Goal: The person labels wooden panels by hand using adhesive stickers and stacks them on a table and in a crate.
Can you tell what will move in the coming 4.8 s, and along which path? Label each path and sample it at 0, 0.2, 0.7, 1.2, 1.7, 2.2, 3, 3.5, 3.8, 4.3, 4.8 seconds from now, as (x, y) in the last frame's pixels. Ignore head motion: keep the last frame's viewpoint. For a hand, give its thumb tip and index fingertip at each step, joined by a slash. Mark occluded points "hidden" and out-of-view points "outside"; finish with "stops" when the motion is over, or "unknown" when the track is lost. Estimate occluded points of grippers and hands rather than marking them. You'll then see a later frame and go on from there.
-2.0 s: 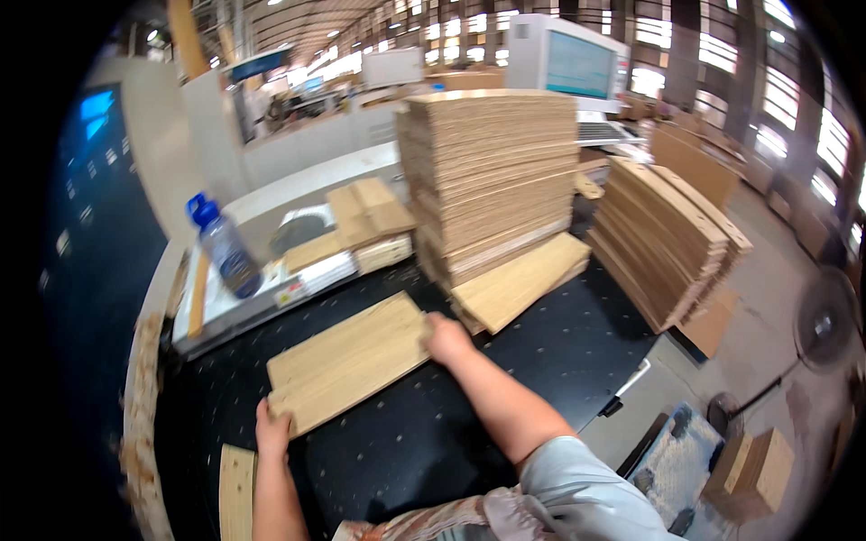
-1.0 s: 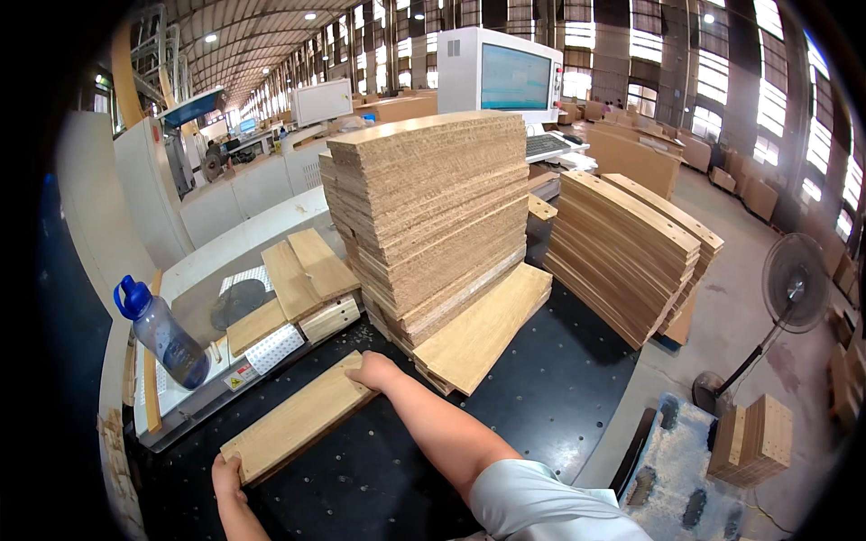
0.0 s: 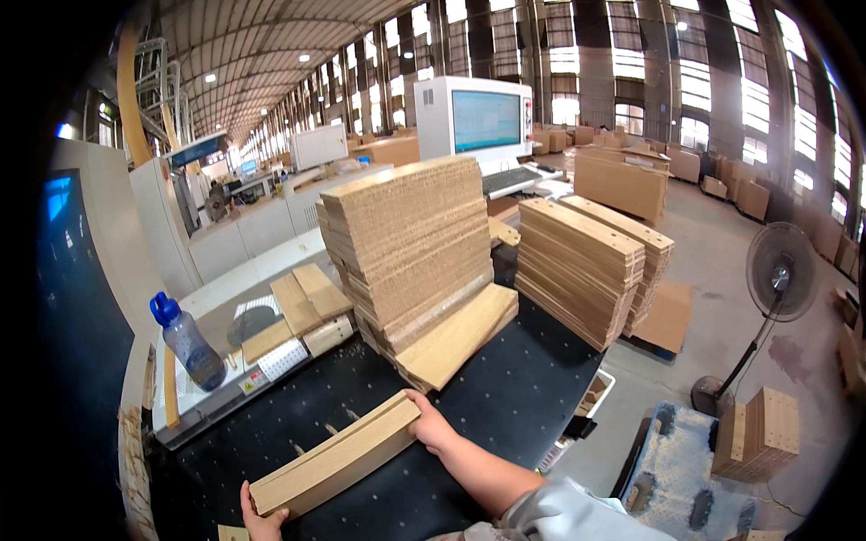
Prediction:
bundle of drilled wooden panels: (337, 457) (350, 467) (356, 460) (362, 457) (358, 461) (364, 484) (393, 509) (328, 490) (312, 435) (273, 450) (313, 440)
left hand: (281, 509)/(249, 483) (294, 524)/(256, 489) (327, 507)/(285, 456) (328, 508)/(290, 452) (328, 511)/(300, 460) (343, 531)/(312, 478) outside/(338, 508) (249, 538)/(207, 491) (330, 517)/(269, 457) (323, 505)/(280, 463) (338, 482)/(289, 444)
right hand: (409, 431)/(399, 392) (423, 435)/(412, 396) (398, 457)/(368, 421) (410, 462)/(372, 445) (380, 472)/(344, 443) (393, 487)/(352, 451) (417, 525)/(368, 496) (369, 516)/(337, 457) (361, 511)/(329, 437) (346, 497)/(322, 418) (368, 481)/(345, 418)

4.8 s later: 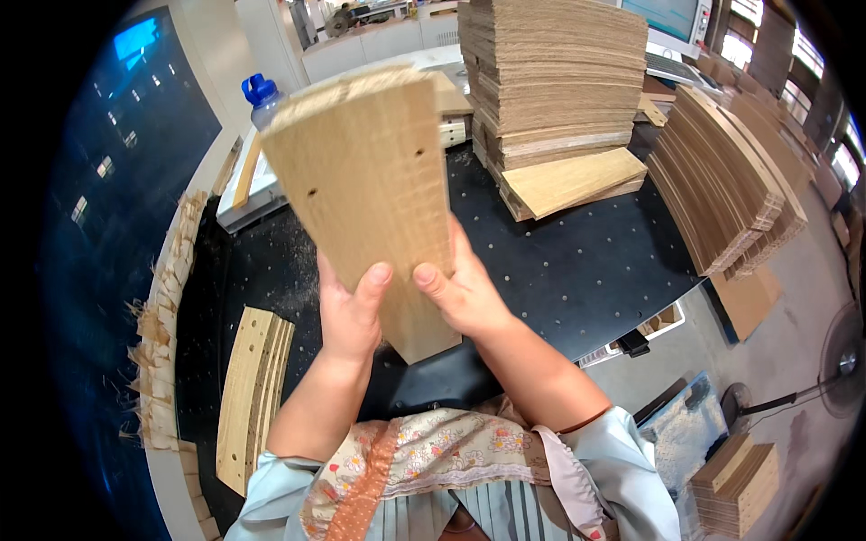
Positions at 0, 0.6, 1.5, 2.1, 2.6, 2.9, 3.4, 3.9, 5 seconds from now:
bundle of drilled wooden panels: (379, 210) (421, 218) (432, 349) (426, 192) (448, 229) (485, 209) (493, 219) (489, 273) (661, 247)
left hand: (386, 264)/(349, 211) (439, 292)/(397, 243) (395, 384)/(377, 314) (406, 305)/(361, 233) (452, 318)/(415, 266) (475, 311)/(431, 260) (473, 306)/(446, 247) (443, 292)/(423, 242) (585, 271)/(592, 217)
right hand: (422, 273)/(426, 203) (444, 316)/(455, 243) (480, 364)/(458, 316) (517, 290)/(549, 224) (470, 307)/(472, 240) (492, 303)/(482, 246) (486, 310)/(491, 248) (582, 241)/(544, 223) (670, 364)/(657, 321)

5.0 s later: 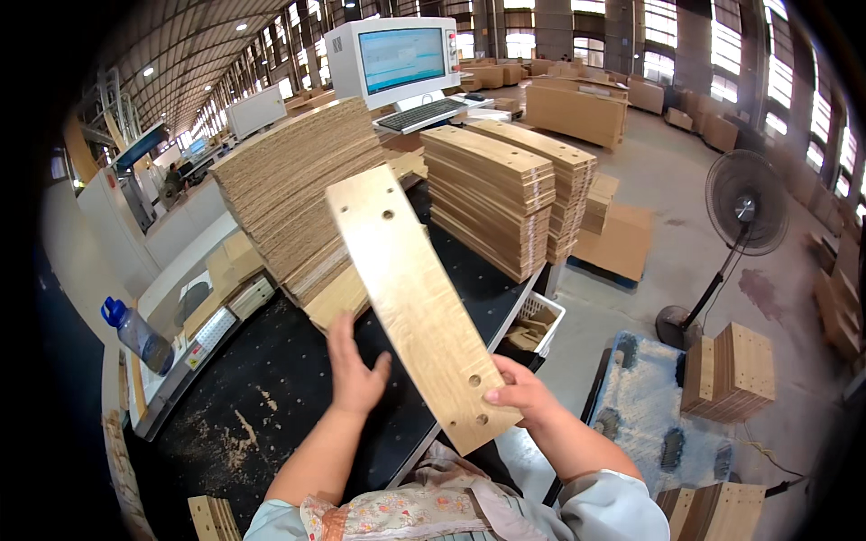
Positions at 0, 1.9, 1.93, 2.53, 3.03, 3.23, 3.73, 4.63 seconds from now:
bundle of drilled wooden panels: (422, 308) (437, 260) (438, 260) (449, 326) (461, 338) (464, 338) (487, 223) (523, 127)
left hand: (387, 361)/(359, 319) (456, 272)/(440, 277) (458, 273)/(440, 277) (469, 339)/(453, 346) (459, 348)/(467, 355) (459, 367)/(454, 367) (437, 372)/(417, 342) (432, 380)/(409, 353)
right hand: (489, 396)/(466, 364) (488, 352)/(506, 269) (486, 352)/(503, 270) (487, 397)/(493, 337) (488, 402)/(497, 346) (489, 399)/(501, 343) (527, 304)/(538, 236) (557, 155)/(553, 121)

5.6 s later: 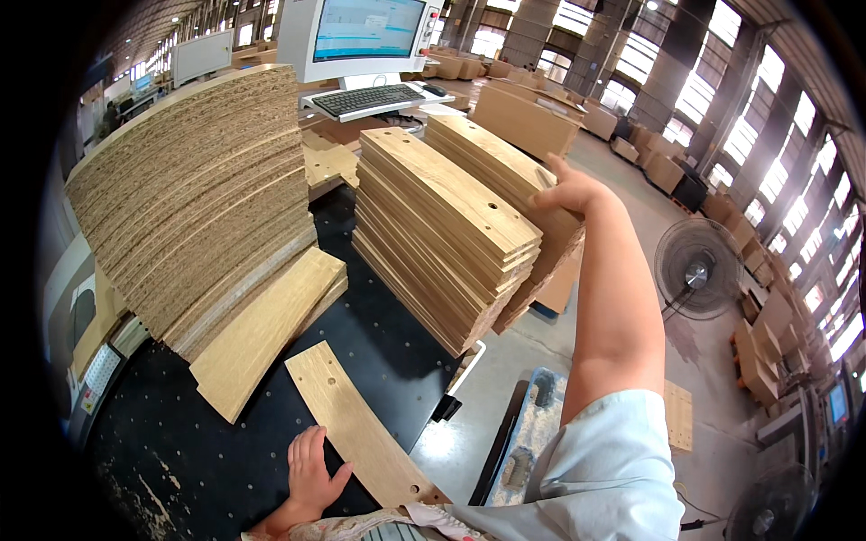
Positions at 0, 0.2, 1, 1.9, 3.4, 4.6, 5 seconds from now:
drilled wooden panel: (357, 433) (357, 433) (357, 423) (507, 137) hidden hidden hidden
left hand: (349, 468)/(321, 432) (348, 467)/(320, 431) (354, 456)/(325, 421) (345, 463)/(327, 439) outside/(171, 536) unknown
right hand: (541, 199)/(554, 156) (585, 200)/(618, 163) (396, 503)/(391, 449) (549, 189)/(542, 139) outside outside/(156, 526) (225, 506)/(192, 460)

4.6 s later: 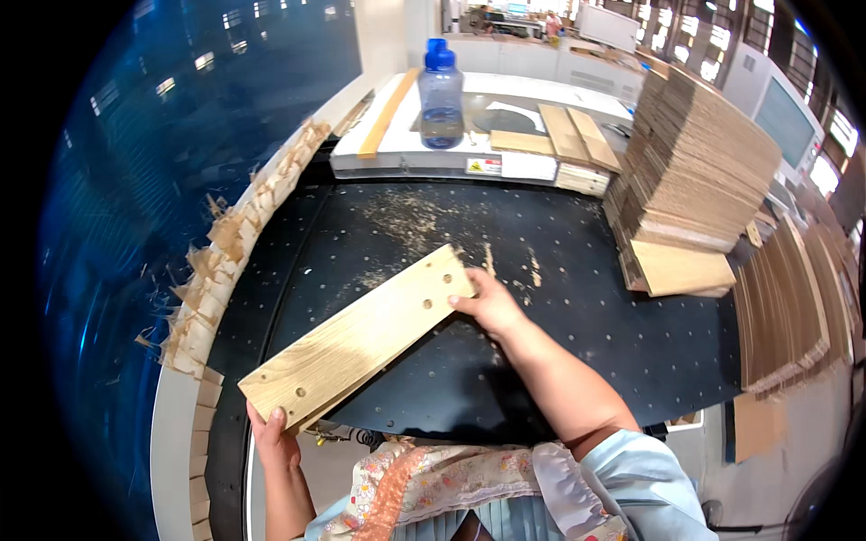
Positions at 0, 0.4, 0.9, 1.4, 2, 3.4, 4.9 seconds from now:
bundle of drilled wooden panels: (359, 338) (487, 327) (507, 324) (513, 332) (510, 332) (503, 333) (497, 335)
left hand: (280, 412)/(259, 382) (381, 383)/(354, 317) (422, 378)/(433, 307) (421, 387)/(430, 303) (427, 361)/(428, 299) (426, 353)/(435, 305) (436, 373)/(443, 307)
right hand: (448, 300)/(454, 276) (568, 327)/(584, 282) (510, 337)/(505, 297) (520, 353)/(511, 324) (517, 350)/(517, 340) (514, 362)/(513, 355) (515, 357)/(514, 350)

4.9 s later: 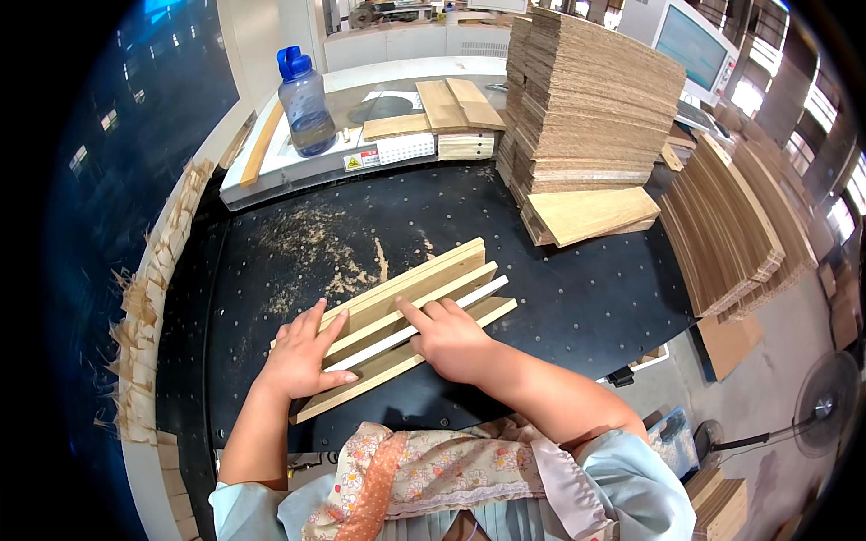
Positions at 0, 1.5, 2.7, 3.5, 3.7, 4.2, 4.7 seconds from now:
bundle of drilled wooden panels: (392, 331) (403, 347) (406, 339) (397, 343) (390, 345) (405, 383) (409, 370)
left hand: (352, 382)/(342, 315) (339, 360)/(338, 315) (337, 343)/(341, 325) (320, 333)/(327, 317) (309, 336)/(313, 322) (333, 399)/(332, 379) (345, 381)/(345, 367)
right hand: (424, 348)/(423, 341) (443, 373)/(445, 365) (455, 382)/(450, 376) (451, 377)/(449, 375) (449, 381)/(449, 377) (462, 423)/(462, 415) (454, 411)/(452, 406)

